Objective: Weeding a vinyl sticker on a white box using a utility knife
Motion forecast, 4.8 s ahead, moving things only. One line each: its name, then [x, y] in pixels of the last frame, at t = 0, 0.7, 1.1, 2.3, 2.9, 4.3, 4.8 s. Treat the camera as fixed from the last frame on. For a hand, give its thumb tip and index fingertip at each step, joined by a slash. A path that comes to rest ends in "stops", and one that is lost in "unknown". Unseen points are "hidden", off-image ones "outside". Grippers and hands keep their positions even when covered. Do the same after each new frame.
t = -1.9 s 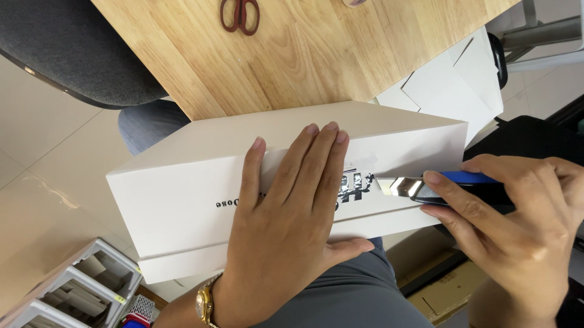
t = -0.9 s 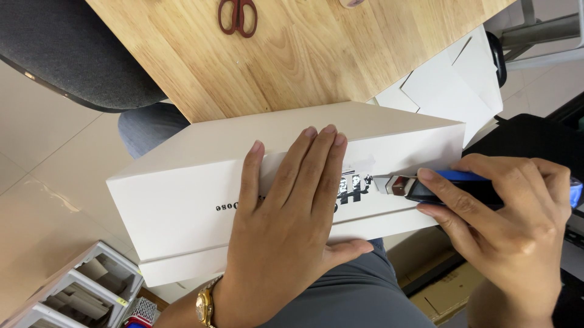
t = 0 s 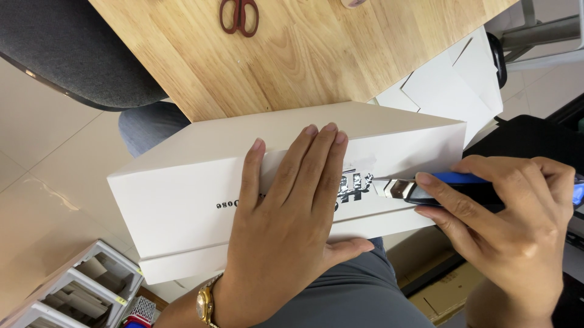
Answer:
left hand: [367, 242]/[339, 138] [369, 241]/[339, 137] [368, 243]/[339, 137] [370, 242]/[340, 136] [367, 240]/[338, 135] [369, 244]/[340, 136] [375, 227]/[355, 144]
right hand: [418, 200]/[420, 171] [417, 197]/[417, 170] [416, 196]/[416, 166] [415, 197]/[417, 166] [418, 201]/[417, 175] [417, 199]/[417, 168] [432, 196]/[435, 168]

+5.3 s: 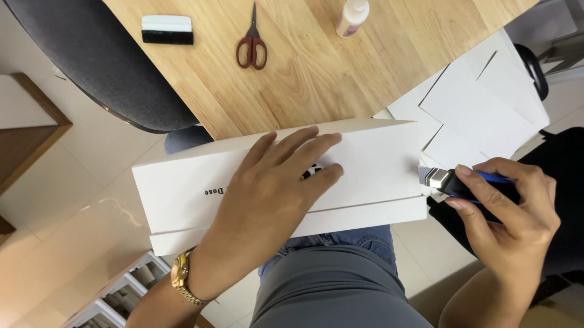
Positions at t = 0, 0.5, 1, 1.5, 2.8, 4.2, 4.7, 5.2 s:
white box with black logo: [283, 184] [281, 184] [283, 183] [299, 180] stops
blue and black utility knife: [479, 186] [483, 191] [484, 192] [486, 194] [496, 189] [522, 150] [514, 153] [503, 159]
small black vinyl scrap: hidden hidden hidden [197, 164] hidden [196, 85] [185, 76] [207, 121]
left hand: [311, 173]/[328, 172] [310, 169]/[319, 179] [315, 159]/[316, 173] [182, 176]/[181, 168] [93, 181]/[101, 173] [192, 88]/[192, 82] [176, 80]/[178, 73] [174, 88]/[175, 90]
right hand: [449, 193]/[463, 169] [454, 195]/[469, 173] [453, 195]/[468, 173] [458, 194]/[467, 174] [474, 193]/[484, 166] [520, 148]/[505, 131] unknown

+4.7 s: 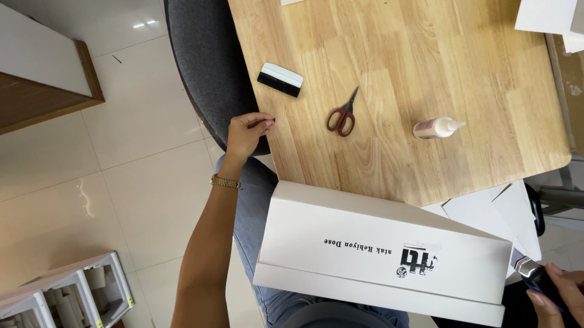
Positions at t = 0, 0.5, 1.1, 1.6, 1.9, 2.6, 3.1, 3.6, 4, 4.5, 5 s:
white box with black logo: [383, 252] [383, 252] [364, 250] [378, 278] [380, 260] [367, 256] stops
blue and black utility knife: [551, 290] [555, 295] [524, 307] outside [532, 310] [529, 294] [526, 298] stops
small black vinyl scrap: [274, 119] [278, 163] stops
left hand: [270, 121]/[273, 116] [271, 129]/[269, 130] [363, 315]/[397, 221] [370, 302]/[410, 263] [376, 294]/[414, 234] [411, 310]/[408, 222] [428, 295]/[405, 225] [414, 303]/[404, 226] [410, 309]/[406, 226] [427, 292]/[407, 226] [420, 300]/[406, 226]

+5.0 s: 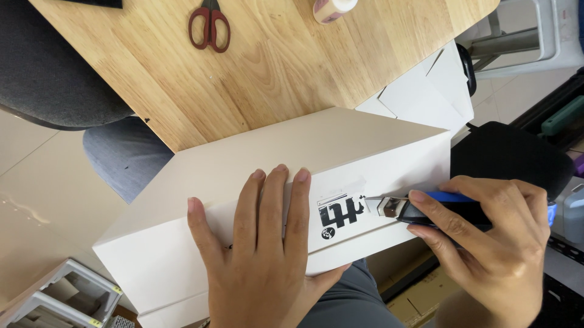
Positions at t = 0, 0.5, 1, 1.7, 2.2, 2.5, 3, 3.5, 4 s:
left hand: [342, 249]/[298, 176] [339, 248]/[299, 175] [344, 239]/[298, 175] [345, 240]/[299, 175] [349, 245]/[299, 174] [355, 247]/[300, 173] [355, 246]/[301, 174] [354, 250]/[301, 174] [350, 250]/[302, 176]

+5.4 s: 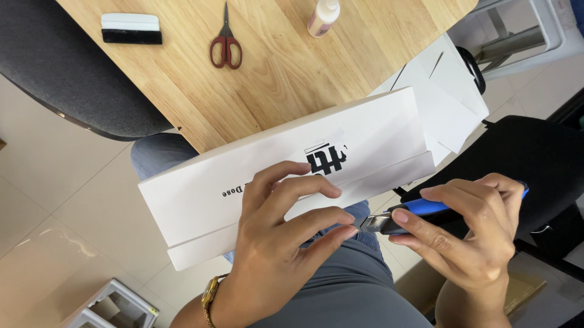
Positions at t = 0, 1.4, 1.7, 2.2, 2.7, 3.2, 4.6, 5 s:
blue and black utility knife: [438, 211] [437, 211] [436, 211] [436, 210] [434, 180] [425, 157] stops
left hand: [351, 218]/[347, 219] [339, 208]/[340, 216] [337, 206]/[335, 222] [335, 206]/[330, 220] [69, 238]/[63, 233] [143, 201]/[65, 167] [349, 218]/[302, 134] [348, 218]/[302, 135]
right hand: [393, 233]/[395, 209] [387, 227]/[392, 208] [386, 226]/[393, 208] [389, 226]/[392, 209] [395, 193]/[397, 167] [388, 172]/[387, 146] [397, 179]/[398, 153] [393, 177]/[391, 149]

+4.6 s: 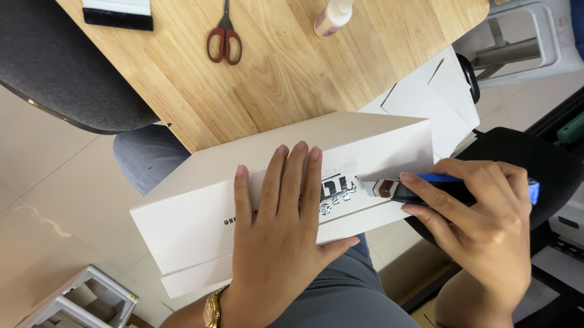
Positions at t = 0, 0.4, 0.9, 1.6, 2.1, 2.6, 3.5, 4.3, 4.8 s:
blue and black utility knife: [443, 190] [440, 189] [439, 189] [439, 196] [436, 204] [438, 203] [435, 205] [434, 203] [439, 209]
left hand: [352, 238]/[314, 152] [352, 238]/[314, 153] [353, 237]/[314, 153] [358, 231]/[315, 153] [358, 236]/[314, 151] [360, 233]/[315, 151] [361, 236]/[317, 151] [359, 236]/[316, 150] [369, 237]/[316, 152]
right hand: [406, 204]/[411, 177] [403, 202]/[404, 173] [400, 203]/[403, 174] [397, 202]/[403, 177] [397, 205]/[406, 180] [397, 205]/[405, 183] [396, 202]/[404, 178] [391, 200]/[403, 177] [400, 208]/[413, 183]

